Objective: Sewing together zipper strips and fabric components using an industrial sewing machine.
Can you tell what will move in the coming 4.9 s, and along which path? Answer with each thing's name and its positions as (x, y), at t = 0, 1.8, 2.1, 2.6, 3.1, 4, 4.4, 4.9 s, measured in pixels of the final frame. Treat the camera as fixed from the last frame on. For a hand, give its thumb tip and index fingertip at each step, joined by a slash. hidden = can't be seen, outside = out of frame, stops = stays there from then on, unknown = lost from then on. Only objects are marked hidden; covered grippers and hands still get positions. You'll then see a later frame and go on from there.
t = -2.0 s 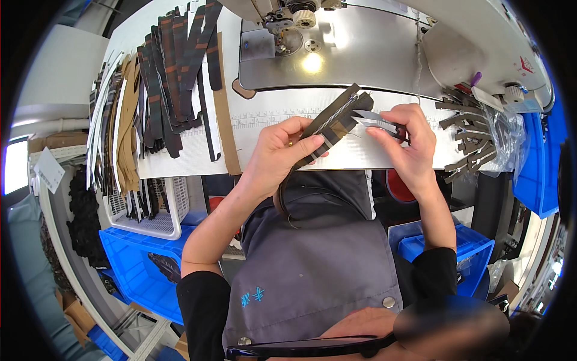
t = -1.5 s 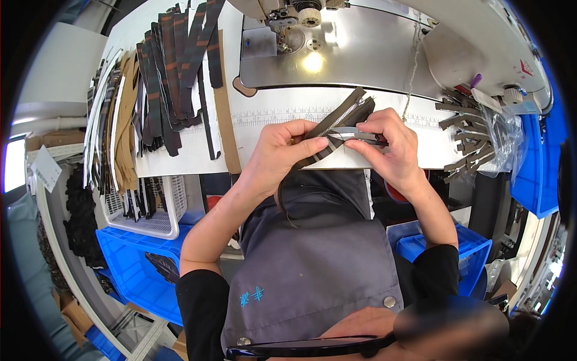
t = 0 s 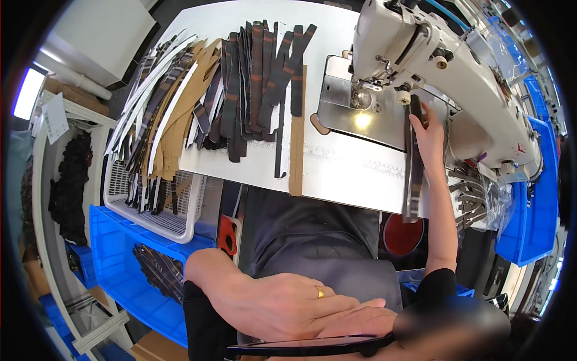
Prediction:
zipper with plaid fabric edging: (414, 158) (358, 177) (360, 173) (363, 176) (351, 161) (349, 162) (347, 161) (345, 168)
tan fabric strip: (297, 134) (340, 155) (342, 154) (341, 157) (338, 156) stops
dark plaid fabric strip: (284, 74) (284, 74) (284, 74) (284, 74) (284, 74) (284, 74) (279, 87) (283, 118)
left hand: (322, 331)/(360, 314) (344, 132)/(347, 108) (343, 126)/(350, 105) (342, 129)/(349, 109) (338, 122)/(345, 110) (340, 120)/(347, 111) (312, 51)/(307, 47) (318, 69)/(327, 62)
right hand: (414, 116)/(420, 109) (390, 145)/(383, 126) (390, 146)/(385, 126) (388, 140)/(384, 123) (365, 131)/(359, 115) (357, 138)/(357, 116) (355, 132)/(355, 114) (352, 130)/(355, 113)

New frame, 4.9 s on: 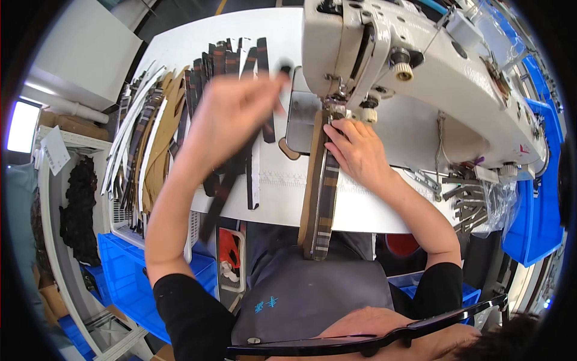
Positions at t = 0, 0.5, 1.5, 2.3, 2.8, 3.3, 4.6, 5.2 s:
tan fabric strip: (310, 182) (310, 182) (313, 207) (312, 214) (313, 209) (310, 221) hidden hidden
dark plaid fabric strip: (240, 158) (313, 175) stops
left hand: (272, 95)/(284, 83) (302, 142)/(327, 120) (310, 140)/(324, 125) (309, 140)/(324, 126) (307, 141)/(324, 126) (309, 139)/(323, 124) (315, 133)/(328, 119) (317, 135)/(329, 122)
right hand: (329, 146)/(330, 128) (330, 147)/(330, 129) (333, 153)/(329, 131) (337, 146)/(335, 131) (337, 146)/(335, 129) (336, 146)/(336, 127) (360, 123)/(364, 117) (381, 100)/(389, 95)

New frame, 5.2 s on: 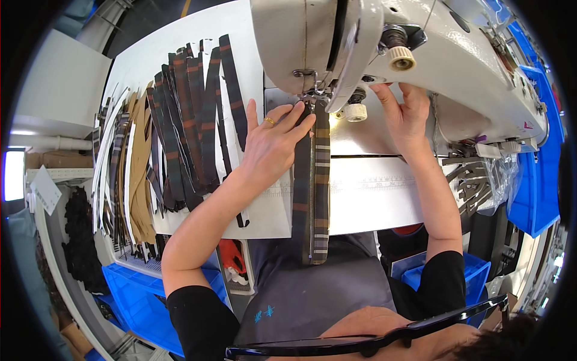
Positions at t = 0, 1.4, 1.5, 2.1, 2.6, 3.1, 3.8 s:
zipper with plaid fabric edging: (319, 183) (324, 177) (321, 177) (323, 177) (291, 176) (281, 169) (279, 167)
dark plaid fabric strip: (302, 180) (306, 176) (303, 176) (305, 175) (275, 175) (267, 166) (265, 165)
left hand: (300, 133)/(311, 115) (290, 132)/(307, 113) (290, 133)/(306, 113) (291, 134)/(305, 113) (268, 129)/(287, 111) (264, 124)/(279, 109) (269, 124)/(279, 109)
right hand: (369, 83)/(379, 76) (333, 120)/(322, 104) (334, 121)/(321, 103) (335, 121)/(317, 103) (325, 160)/(317, 149) (475, 144)/(494, 139) (484, 147)/(498, 140)

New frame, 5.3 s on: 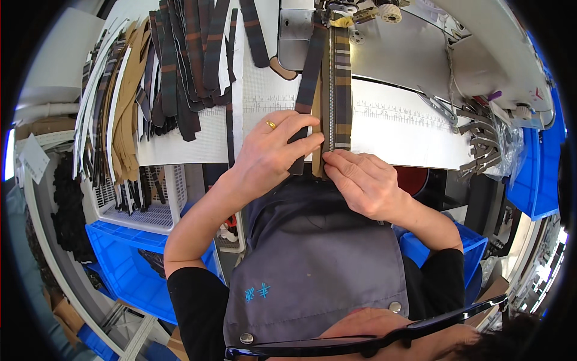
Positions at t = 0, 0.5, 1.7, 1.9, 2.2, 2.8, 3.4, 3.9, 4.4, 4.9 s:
zipper with plaid fabric edging: (338, 99) (339, 98) (338, 100) (338, 101) (337, 98) (337, 96) (338, 91) (337, 67) (336, 51) (326, 61)
dark plaid fabric strip: (307, 92) (318, 93) (320, 96) (320, 96) (319, 93) (318, 96) (319, 90) (319, 69) (319, 53) (310, 63)
left hand: (306, 148)/(320, 136) (299, 147)/(316, 134) (313, 147)/(321, 135) (314, 147)/(321, 135) (314, 149)/(320, 138) (316, 68)/(313, 49) (316, 71)/(317, 51) (316, 69)/(316, 52) (313, 66)/(311, 50) (296, 63)/(296, 50)
right hand: (342, 179)/(335, 166) (339, 177)/(335, 167) (343, 162)/(330, 143) (345, 163)/(329, 144) (347, 162)/(330, 145) (344, 171)/(330, 151) (343, 165)/(332, 145) (350, 146)/(331, 128) (345, 127)/(330, 105) (337, 136)/(320, 113)

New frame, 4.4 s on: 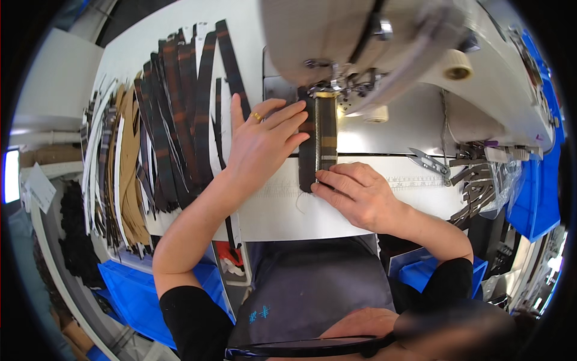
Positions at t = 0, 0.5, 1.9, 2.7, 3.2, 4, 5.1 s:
zipper with plaid fabric edging: (325, 117) (316, 128) (322, 112) (319, 116) (274, 172) (296, 168) (296, 177)
metal thread snips: (430, 163) (430, 163) (430, 163) (430, 163) (430, 163) (387, 185) (309, 180)
dark plaid fabric strip: (307, 122) (299, 134) (306, 112) (298, 117) (255, 174) (277, 171) (281, 182)
left hand: (302, 136)/(299, 117) (285, 133)/(284, 118) (300, 94)/(300, 87) (302, 104)/(285, 107) (257, 179)/(242, 185) (282, 158)/(290, 134) (282, 177)/(290, 150)
right hand: (336, 200)/(320, 182) (328, 209)/(310, 190) unknown

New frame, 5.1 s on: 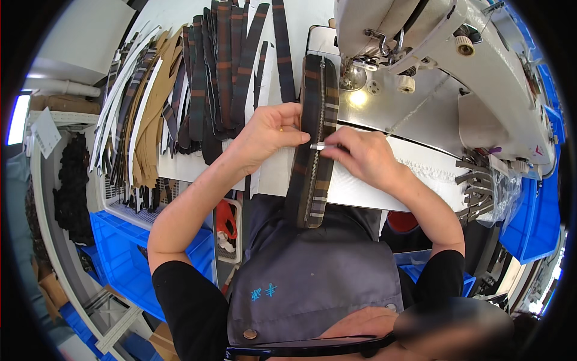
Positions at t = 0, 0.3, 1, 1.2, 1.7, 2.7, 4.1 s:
zipper with plaid fabric edging: (320, 143) (321, 145) (326, 168) (325, 169) (329, 164) (327, 166) (323, 167)
metal thread snips: (332, 147) (379, 117) (391, 170) (389, 172) (372, 170) (362, 166) (351, 173)
tan fabric strip: hidden hidden (334, 174) (333, 175) (345, 169) (347, 168) (336, 172)
dark plaid fabric strip: (305, 144) (305, 148) (273, 188) (271, 189) (271, 189) (269, 190) (265, 193)
left hand: (308, 139)/(318, 118) (303, 146)/(314, 134) (322, 200)/(337, 184) (321, 200)/(336, 187) (327, 186)/(340, 170) (330, 185)/(341, 172) (322, 187)/(335, 176)
right hand: (325, 159)/(334, 143) (360, 125)/(360, 99) (386, 171)/(381, 145) (380, 175)/(383, 148) (368, 176)/(369, 153) (363, 174)/(363, 158) (350, 177)/(353, 163)

